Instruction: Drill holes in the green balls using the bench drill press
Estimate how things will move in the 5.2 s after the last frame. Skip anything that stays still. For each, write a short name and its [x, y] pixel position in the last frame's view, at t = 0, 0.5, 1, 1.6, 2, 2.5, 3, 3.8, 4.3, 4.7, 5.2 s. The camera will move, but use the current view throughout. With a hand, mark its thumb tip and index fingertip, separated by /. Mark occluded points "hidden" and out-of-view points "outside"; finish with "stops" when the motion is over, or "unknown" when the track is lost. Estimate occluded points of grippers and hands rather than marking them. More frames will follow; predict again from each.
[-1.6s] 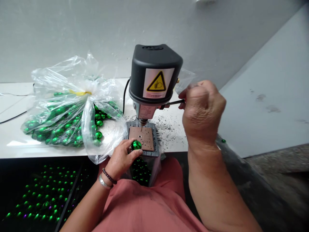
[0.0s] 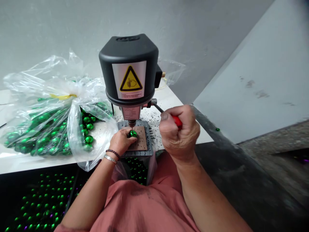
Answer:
drill press lever with red handle: [162, 111] [160, 117] [162, 100] [160, 106] [159, 104] [160, 103] [164, 102] [161, 107] [159, 113] [157, 118] [160, 97]
shiny green ball: [133, 135] [133, 134] [131, 147] hidden hidden hidden hidden hidden hidden hidden hidden
shiny green ball: hidden hidden hidden [118, 172] [124, 167] [123, 140] [128, 134] [133, 135] [133, 135] [133, 135] [131, 150]
left hand: [135, 138]/[134, 135] [135, 138]/[133, 134] [134, 152]/[132, 140] [115, 150]/[126, 156] [123, 166]/[125, 160] [128, 142]/[127, 135] [132, 137]/[130, 129] [136, 139]/[135, 131] [135, 139]/[135, 131] [135, 139]/[136, 131] [133, 153]/[133, 140]
right hand: [164, 116]/[163, 119] [161, 126]/[160, 127] [172, 80]/[166, 95] [168, 80]/[172, 98] [167, 81]/[164, 97] [168, 80]/[167, 97] [170, 85]/[168, 99] [163, 108]/[167, 115] [161, 123]/[161, 122] [157, 131]/[158, 129] [171, 73]/[168, 91]

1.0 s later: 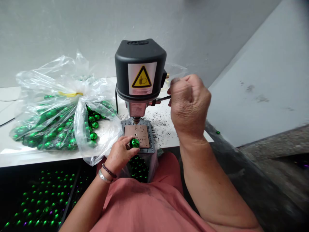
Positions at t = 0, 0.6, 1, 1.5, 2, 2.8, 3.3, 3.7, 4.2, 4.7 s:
drill press lever with red handle: [168, 97] [166, 103] [165, 101] [166, 100] [170, 99] [167, 104] [164, 110] [161, 116] [167, 95] [167, 96]
shiny green ball: hidden [122, 167] [128, 161] [127, 136] [132, 132] [136, 133] [136, 133] [136, 133] [134, 146] hidden
shiny green ball: [95, 125] [95, 125] [95, 125] [95, 125] [95, 125] [95, 125] [95, 125] [95, 125] [95, 125] [105, 129]
shiny green ball: [93, 137] [93, 137] [93, 137] [93, 137] [93, 137] [93, 137] [93, 137] [93, 137] [93, 137] [103, 138]
left hand: [137, 148]/[136, 138] [120, 145]/[130, 152] [127, 161]/[129, 155] [132, 138]/[131, 132] [135, 135]/[133, 128] [139, 136]/[138, 129] [138, 136]/[138, 129] [138, 136]/[138, 129] [137, 150]/[136, 137] [106, 131]/[103, 125]
right hand: [177, 79]/[172, 93] [175, 79]/[177, 95] [174, 80]/[170, 95] [174, 79]/[173, 95] [177, 84]/[174, 96] [168, 105]/[172, 111] [165, 119]/[166, 118] [161, 127]/[163, 126] [177, 73]/[173, 89] [178, 79]/[173, 91]

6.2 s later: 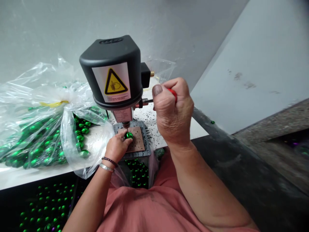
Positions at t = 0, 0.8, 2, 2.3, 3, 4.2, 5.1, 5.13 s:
drill press lever with red handle: [152, 101] [152, 114] [148, 96] [147, 91] [147, 89] [147, 89] [149, 117] [149, 118]
shiny green ball: hidden hidden [116, 152] [119, 142] [122, 136] [128, 136] stops
left hand: [130, 138]/[127, 131] [131, 139]/[128, 132] [120, 137]/[125, 141] [116, 136]/[120, 137] [128, 137]/[125, 132] [131, 139]/[129, 131] stops
right hand: [159, 85]/[157, 96] [153, 122]/[154, 121] [153, 69]/[154, 86] [148, 52]/[152, 75] [146, 46]/[155, 69] [148, 50]/[154, 71] [152, 130]/[153, 126] [152, 131]/[153, 126]

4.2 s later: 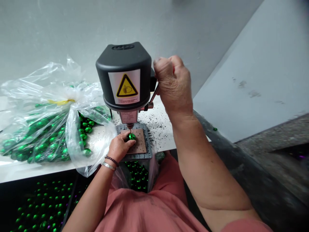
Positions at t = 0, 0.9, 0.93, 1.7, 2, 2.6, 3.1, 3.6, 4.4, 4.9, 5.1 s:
drill press lever with red handle: [155, 93] [155, 120] [154, 120] [154, 98] [155, 97] [156, 97] [155, 99] [156, 101] stops
shiny green ball: hidden hidden hidden hidden hidden [102, 139] [89, 130] [116, 139] [119, 140] [118, 139] [121, 138]
shiny green ball: hidden hidden hidden hidden hidden hidden [93, 142] [112, 151] [114, 150] [113, 148] [116, 149]
left hand: [134, 140]/[132, 133] [133, 141]/[131, 132] [133, 141]/[131, 132] [111, 142]/[110, 136] [83, 134]/[77, 129] [105, 141]/[103, 135] [91, 129]/[93, 128] [118, 143]/[116, 133] [118, 141]/[119, 135] [116, 138]/[117, 131] [119, 140]/[120, 133]
right hand: [159, 57]/[163, 76] [157, 133]/[158, 129] [157, 133]/[158, 129] [162, 70]/[164, 85] [163, 70]/[164, 84] [163, 74]/[164, 86] [163, 76]/[164, 88] [163, 82]/[164, 90] [163, 84]/[165, 92] [165, 84]/[166, 93] [166, 80]/[167, 92]

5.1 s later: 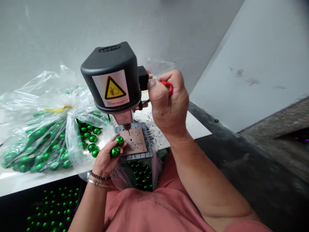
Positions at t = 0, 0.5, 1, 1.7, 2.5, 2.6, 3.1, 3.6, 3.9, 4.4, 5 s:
drill press lever with red handle: [148, 101] [147, 94] [147, 94] [147, 101] [149, 120] [149, 115] [144, 95] [145, 92] stops
shiny green ball: [119, 140] [125, 137] [131, 138] [131, 138] [131, 140] [131, 138] [134, 163] hidden hidden hidden hidden
shiny green ball: [115, 151] hidden hidden hidden hidden hidden hidden [118, 145] [122, 143] [127, 138] [132, 138]
left hand: [118, 142]/[118, 135] [130, 138]/[127, 134] [134, 142]/[133, 133] [134, 142]/[133, 135] [134, 142]/[131, 136] [134, 143]/[132, 137] [135, 166]/[134, 153] [118, 145]/[118, 139] [123, 141]/[121, 137] [130, 139]/[130, 133] [134, 141]/[134, 133]
right hand: [153, 79]/[157, 91] [141, 53]/[156, 71] [143, 52]/[155, 71] [150, 87]/[159, 96] [153, 134]/[154, 130] [154, 127]/[153, 123] [146, 60]/[150, 74] [147, 58]/[149, 75] [146, 57]/[154, 74] stops

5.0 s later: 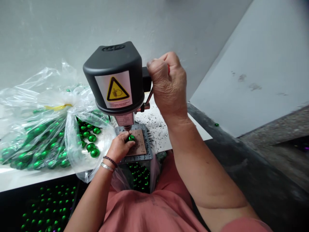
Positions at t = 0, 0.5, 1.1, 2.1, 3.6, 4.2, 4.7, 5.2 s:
drill press lever with red handle: [150, 95] [151, 106] [151, 116] [150, 119] [149, 102] [149, 100] [149, 103] [152, 102]
shiny green ball: hidden hidden hidden hidden [98, 145] [115, 142] [116, 142] [120, 141]
left hand: [134, 142]/[134, 134] [134, 143]/[132, 137] [133, 143]/[132, 135] [134, 143]/[133, 138] [102, 148]/[99, 138] [108, 141]/[112, 137] [112, 141]/[115, 141] [124, 142]/[121, 138]
right hand: [151, 57]/[159, 75] [155, 96]/[157, 106] [157, 121]/[152, 109] [157, 132]/[149, 126] [153, 76]/[148, 89] [152, 77]/[148, 90] [154, 77]/[148, 91] [156, 74]/[152, 92]

